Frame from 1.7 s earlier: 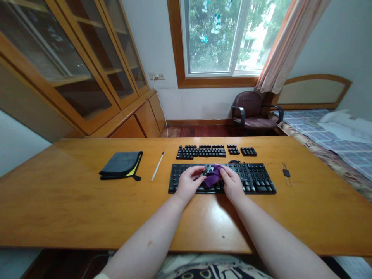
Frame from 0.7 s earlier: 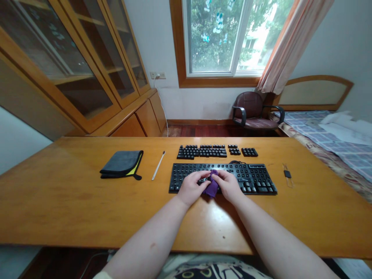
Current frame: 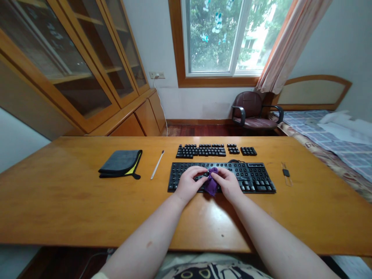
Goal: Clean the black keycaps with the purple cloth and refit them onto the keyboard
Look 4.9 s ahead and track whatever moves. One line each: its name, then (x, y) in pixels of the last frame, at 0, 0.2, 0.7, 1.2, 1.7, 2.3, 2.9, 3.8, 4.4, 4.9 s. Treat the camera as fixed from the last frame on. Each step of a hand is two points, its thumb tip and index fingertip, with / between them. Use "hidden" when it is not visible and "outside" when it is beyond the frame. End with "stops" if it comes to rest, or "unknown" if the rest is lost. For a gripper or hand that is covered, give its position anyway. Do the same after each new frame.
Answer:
black keycap: (208, 174) (206, 173) (196, 169) (194, 181) (194, 181) hidden hidden hidden hidden hidden
black keycap: (191, 157) (191, 157) (191, 157) (191, 157) (191, 157) (191, 157) (191, 157) (191, 155) (201, 158) (206, 173)
left hand: (206, 177)/(208, 171) (204, 177)/(207, 169) (195, 172)/(199, 169) (194, 183)/(198, 181) (194, 183)/(198, 182) (196, 182)/(200, 171) (195, 182)/(198, 167) (192, 157)/(192, 155) (200, 160)/(200, 157) (204, 177)/(206, 171)

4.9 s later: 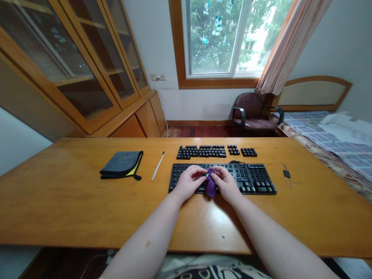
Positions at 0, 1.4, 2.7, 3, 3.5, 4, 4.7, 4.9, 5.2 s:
right hand: (212, 174)/(209, 169) (211, 177)/(209, 175) (210, 179)/(207, 171) (211, 178)/(209, 177) (215, 174)/(212, 173) (208, 181)/(206, 174) (211, 176)/(209, 178) (213, 173)/(210, 174) (213, 173)/(210, 173)

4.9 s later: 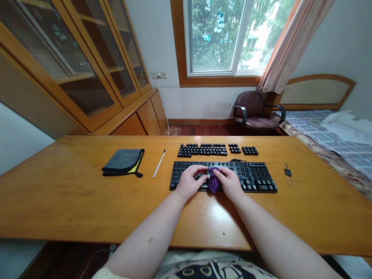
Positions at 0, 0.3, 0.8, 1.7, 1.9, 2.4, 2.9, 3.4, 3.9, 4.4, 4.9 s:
black keycap: (207, 172) (205, 169) (202, 168) (191, 177) (190, 178) (190, 179) hidden hidden hidden hidden hidden
left hand: (207, 176)/(208, 169) (205, 173)/(205, 166) (204, 172)/(202, 161) (190, 178)/(193, 175) (190, 178)/(193, 176) (191, 181)/(194, 179) (192, 183)/(195, 183) (192, 185)/(194, 182) (185, 172)/(179, 161) (187, 159)/(187, 161) (190, 156)/(190, 156)

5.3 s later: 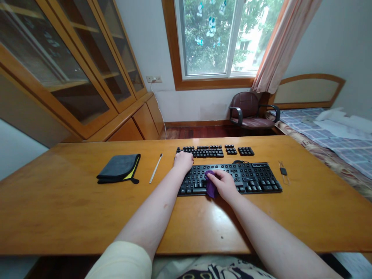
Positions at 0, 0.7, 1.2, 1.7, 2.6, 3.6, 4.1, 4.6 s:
black keycap: (192, 159) (202, 174) (206, 177) (207, 176) (207, 176) (207, 176) (202, 172) (204, 182)
left hand: (192, 161)/(192, 162) (201, 175)/(203, 172) (206, 179)/(205, 173) (208, 180)/(205, 172) (206, 179)/(207, 173) (207, 180)/(206, 172) (204, 177)/(201, 167) (203, 183)/(210, 175)
right hand: (209, 174)/(207, 175) (209, 175)/(204, 169) (208, 179)/(206, 178) (211, 174)/(208, 174) (209, 175)/(206, 172) (210, 176)/(208, 176) (215, 171)/(210, 166) (205, 182)/(207, 180)

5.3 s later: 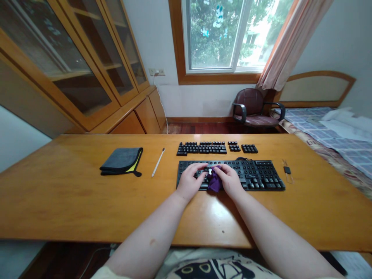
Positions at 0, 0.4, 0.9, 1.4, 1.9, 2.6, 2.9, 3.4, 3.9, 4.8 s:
black keycap: (207, 169) (205, 168) (202, 167) (194, 169) (194, 177) stops
left hand: (205, 172)/(208, 166) (205, 171)/(206, 165) (201, 170)/(206, 164) (194, 172)/(198, 168) (193, 178)/(197, 176) (195, 180)/(198, 176) (195, 180)/(199, 176) (194, 183)/(197, 180) (195, 180)/(198, 179) (195, 179)/(197, 178)

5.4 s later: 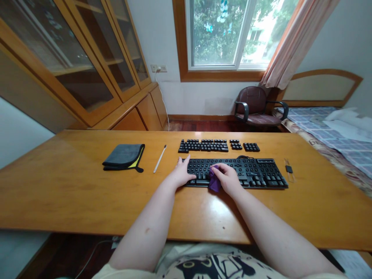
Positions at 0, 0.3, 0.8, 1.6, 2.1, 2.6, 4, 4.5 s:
black keycap: (185, 152) (185, 152) (186, 151) (190, 151) (208, 168) stops
left hand: (195, 177)/(188, 156) (193, 171)/(187, 155) (185, 149)/(186, 148) (191, 152)/(193, 150) (207, 170)/(208, 167) stops
right hand: (212, 168)/(210, 168) (212, 168)/(210, 168) (213, 168)/(210, 168) (212, 168)/(209, 169) (216, 167)/(210, 161) (211, 172)/(209, 167) (214, 167)/(210, 164) (211, 171)/(208, 169)

